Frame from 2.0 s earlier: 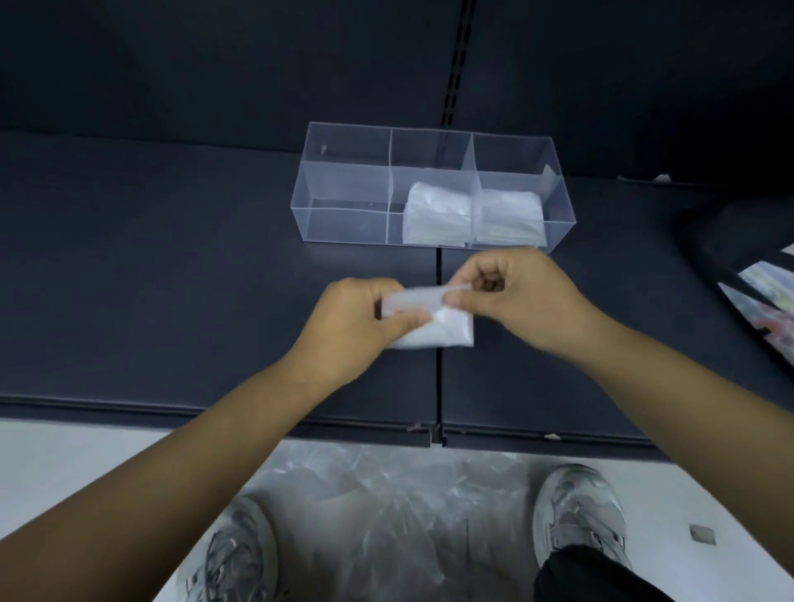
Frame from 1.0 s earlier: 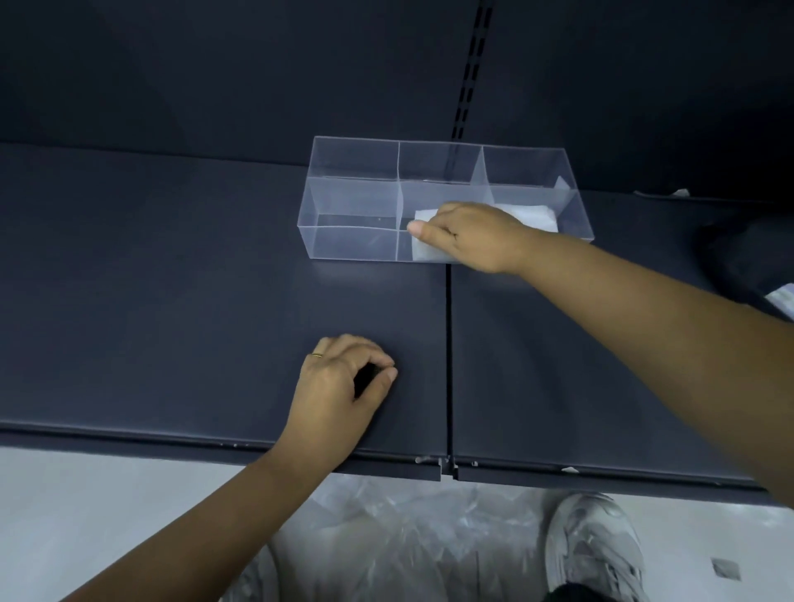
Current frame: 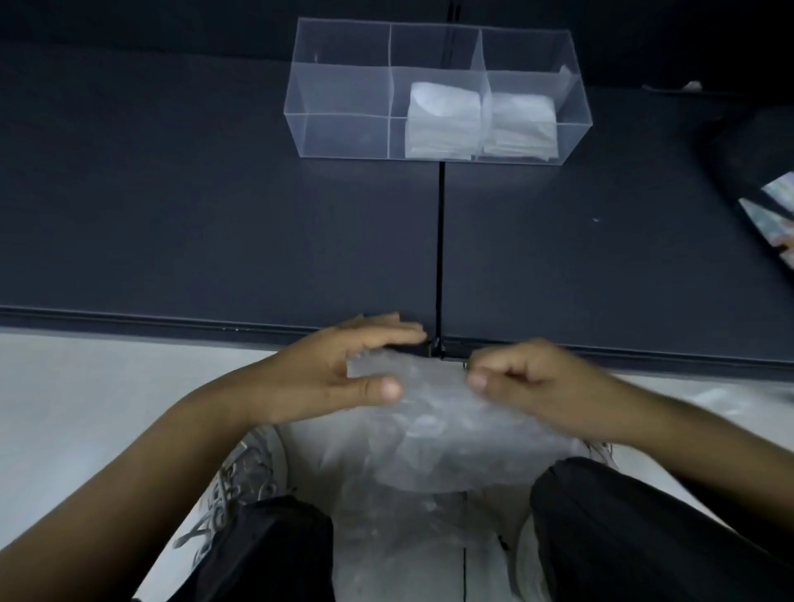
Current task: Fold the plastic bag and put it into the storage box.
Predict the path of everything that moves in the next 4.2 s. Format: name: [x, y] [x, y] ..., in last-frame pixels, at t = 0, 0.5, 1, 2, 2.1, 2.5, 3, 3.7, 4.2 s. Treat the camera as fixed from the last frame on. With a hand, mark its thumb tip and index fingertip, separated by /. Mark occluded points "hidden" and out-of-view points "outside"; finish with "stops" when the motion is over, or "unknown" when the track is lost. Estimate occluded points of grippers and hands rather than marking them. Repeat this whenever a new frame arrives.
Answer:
translucent plastic bag with handles: [447, 422] [452, 321] [455, 235] [482, 262] [479, 252] [473, 281] [428, 289] [442, 288] [460, 274]
left hand: [412, 381]/[430, 337] [424, 293]/[412, 306] [384, 193]/[354, 154] [397, 247]/[398, 254] [389, 249]/[393, 256] [329, 255]/[333, 254] [291, 294]/[325, 283] [442, 206]/[438, 221] [343, 171]/[339, 172]
right hand: [457, 378]/[489, 410] [496, 242]/[481, 241] [537, 170]/[527, 193] [540, 228]/[511, 212] [541, 215]/[516, 201] [584, 208]/[584, 197] [556, 310]/[568, 309] [604, 300]/[606, 318] [626, 228]/[639, 222]

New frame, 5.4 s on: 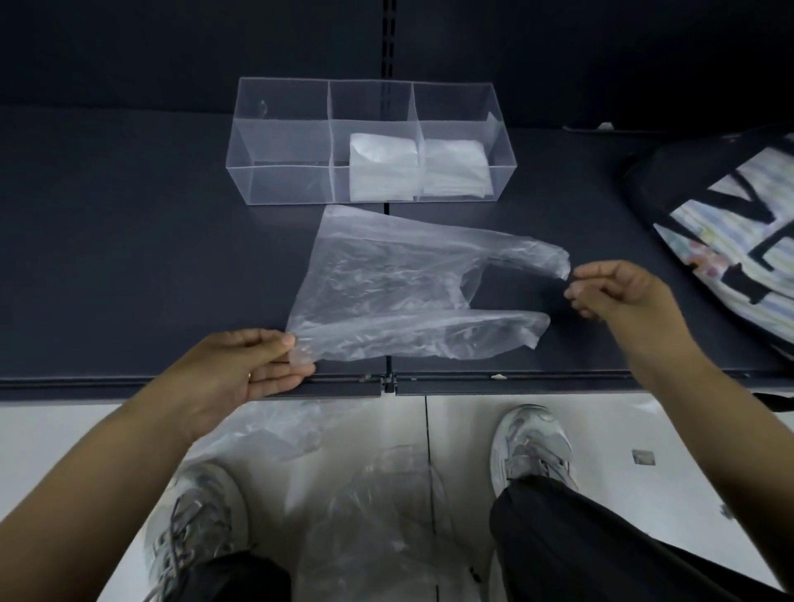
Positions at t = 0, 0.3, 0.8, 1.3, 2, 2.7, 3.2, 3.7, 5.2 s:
translucent plastic bag with handles: [399, 285] [400, 288] [396, 295] [402, 303] [421, 308] [426, 306] [435, 305] [447, 293] [389, 288]
left hand: [294, 339]/[297, 344] [310, 346]/[318, 354] [309, 363]/[314, 369] [322, 388]/[325, 387] [316, 349]/[316, 369] [321, 245]/[318, 253] [392, 294]/[367, 234] [382, 282]/[349, 232] [256, 292]/[268, 296]
right hand: [571, 289]/[574, 277] [510, 353]/[532, 340] [611, 318]/[604, 326] [566, 336]/[581, 327] [605, 357]/[595, 342] [557, 220]/[558, 222] [566, 217]/[568, 226] [380, 299]/[389, 256] [563, 286]/[552, 292]

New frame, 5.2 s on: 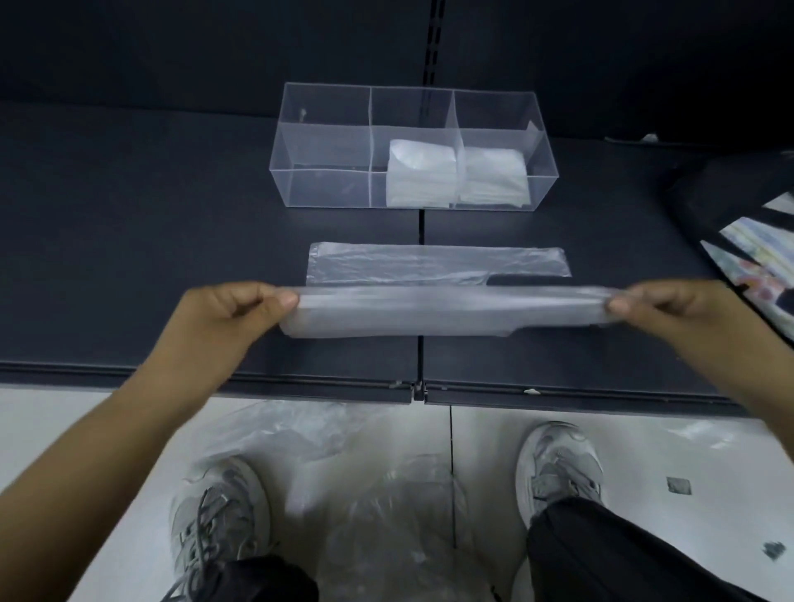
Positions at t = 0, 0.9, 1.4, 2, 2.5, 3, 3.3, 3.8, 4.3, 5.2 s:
translucent plastic bag with handles: [428, 295] [422, 286] [418, 285] [410, 282] [418, 304] [418, 301] [425, 299] [426, 300] [435, 304] [428, 308]
left hand: [297, 293]/[309, 297] [390, 305]/[372, 248] [358, 314]/[311, 241] [392, 335]/[390, 298] [380, 338]/[383, 341] [344, 304]/[347, 288] [417, 371]/[390, 307] [416, 374]/[391, 319] [404, 364]/[390, 307] [442, 279]/[472, 282]
right hand: [609, 302]/[597, 308] [454, 256]/[449, 222] [508, 268]/[524, 224] [474, 314]/[477, 321] [461, 326]/[458, 325] [473, 282]/[478, 292] [463, 284]/[461, 248] [536, 298]/[542, 253] [554, 302]/[566, 296] [462, 360]/[448, 343]

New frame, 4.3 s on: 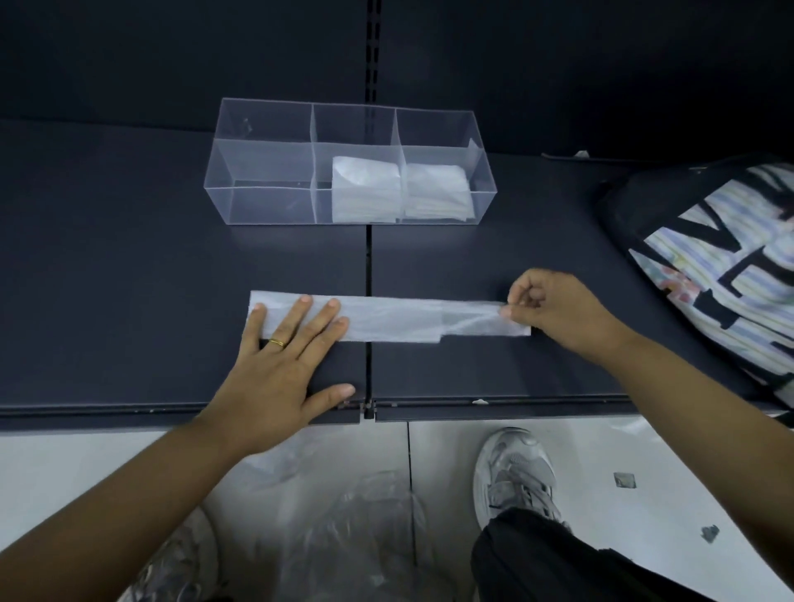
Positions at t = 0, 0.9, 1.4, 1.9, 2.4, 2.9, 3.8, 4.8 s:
translucent plastic bag with handles: [383, 319] [371, 325] [355, 331] [339, 325] [350, 329] [351, 327] [341, 323] [365, 164]
left hand: [351, 383]/[339, 324] [381, 297]/[412, 299] [312, 284]/[315, 296] [416, 416]/[395, 342] [361, 341]/[382, 340] [329, 309]/[330, 294] [357, 347]/[294, 288] [302, 269]/[300, 277]
right hand: [499, 312]/[509, 306] [409, 376]/[395, 359] [406, 347]/[408, 338] [400, 348]/[405, 338] [393, 385]/[373, 349] [370, 319]/[377, 326] [366, 331]/[376, 334] [386, 156]/[397, 155]

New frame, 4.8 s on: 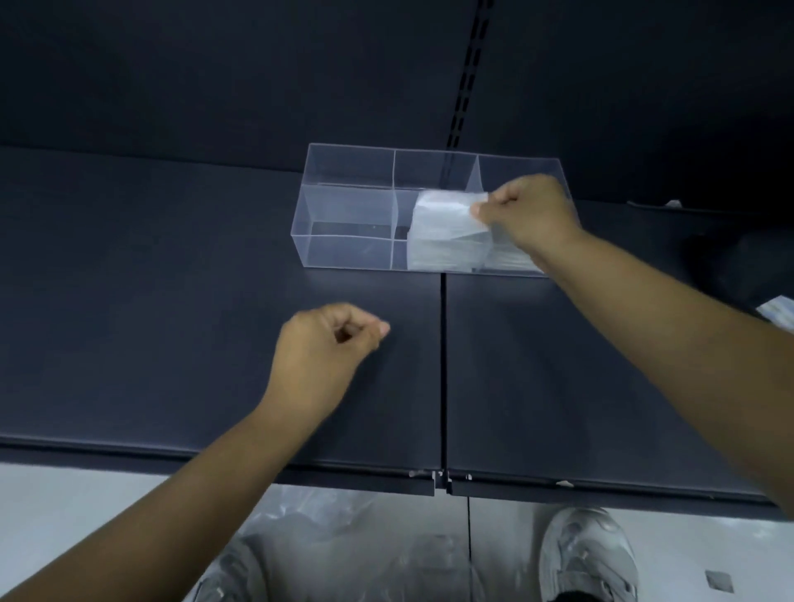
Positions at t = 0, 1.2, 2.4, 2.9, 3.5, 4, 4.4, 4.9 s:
translucent plastic bag with handles: [422, 568] [422, 568] [446, 438] [474, 397] [436, 393] [443, 415] [460, 397] [517, 417]
left hand: [383, 325]/[383, 335] [378, 463]/[363, 402] [410, 413]/[412, 425] [330, 314]/[381, 347] [371, 405]/[372, 411] [371, 399]/[381, 409] [324, 354]/[349, 365] [379, 355]/[387, 356]
right hand: [470, 207]/[482, 206] outside/[408, 551] [486, 432]/[473, 413] [535, 348]/[492, 358] [635, 325]/[660, 386] [480, 494]/[475, 367] [530, 379]/[530, 385] [565, 327]/[554, 346]

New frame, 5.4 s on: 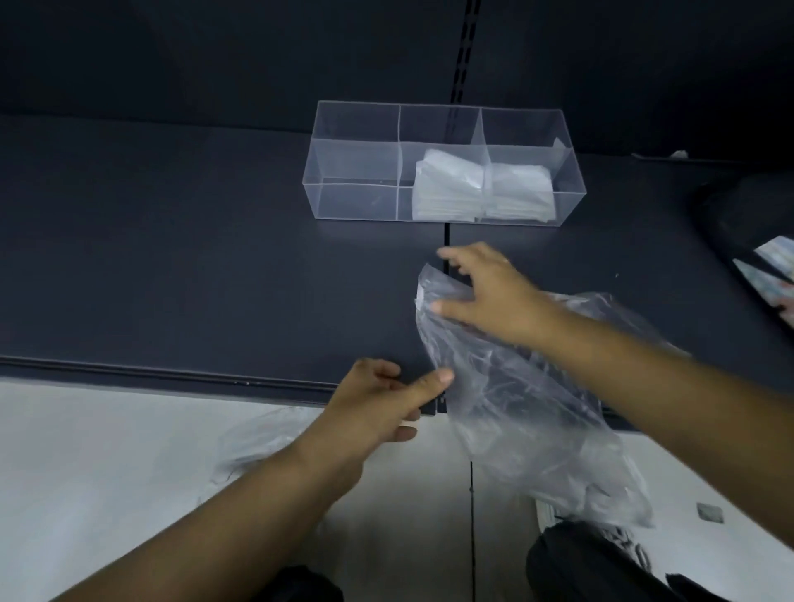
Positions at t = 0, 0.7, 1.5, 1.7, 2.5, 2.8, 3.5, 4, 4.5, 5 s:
translucent plastic bag with handles: [527, 397] [437, 389] [414, 352] [428, 345] [400, 331] [373, 338] [376, 299] [377, 305] [396, 304] [404, 319]
left hand: [452, 374]/[406, 361] [348, 326]/[352, 342] [287, 239]/[361, 250] [331, 242]/[349, 247] [364, 213]/[364, 237] [316, 231]/[319, 247] [281, 259]/[284, 281] [285, 360]/[285, 373] [301, 373]/[305, 390] [342, 400]/[299, 360]
right hand: [428, 305]/[437, 249] [433, 283]/[449, 267] [451, 237]/[430, 243] [451, 233]/[439, 237] [463, 216]/[462, 215] [489, 312]/[496, 317] [559, 283]/[556, 311] [530, 348]/[537, 344] [588, 337]/[598, 340] [569, 349]/[583, 318]

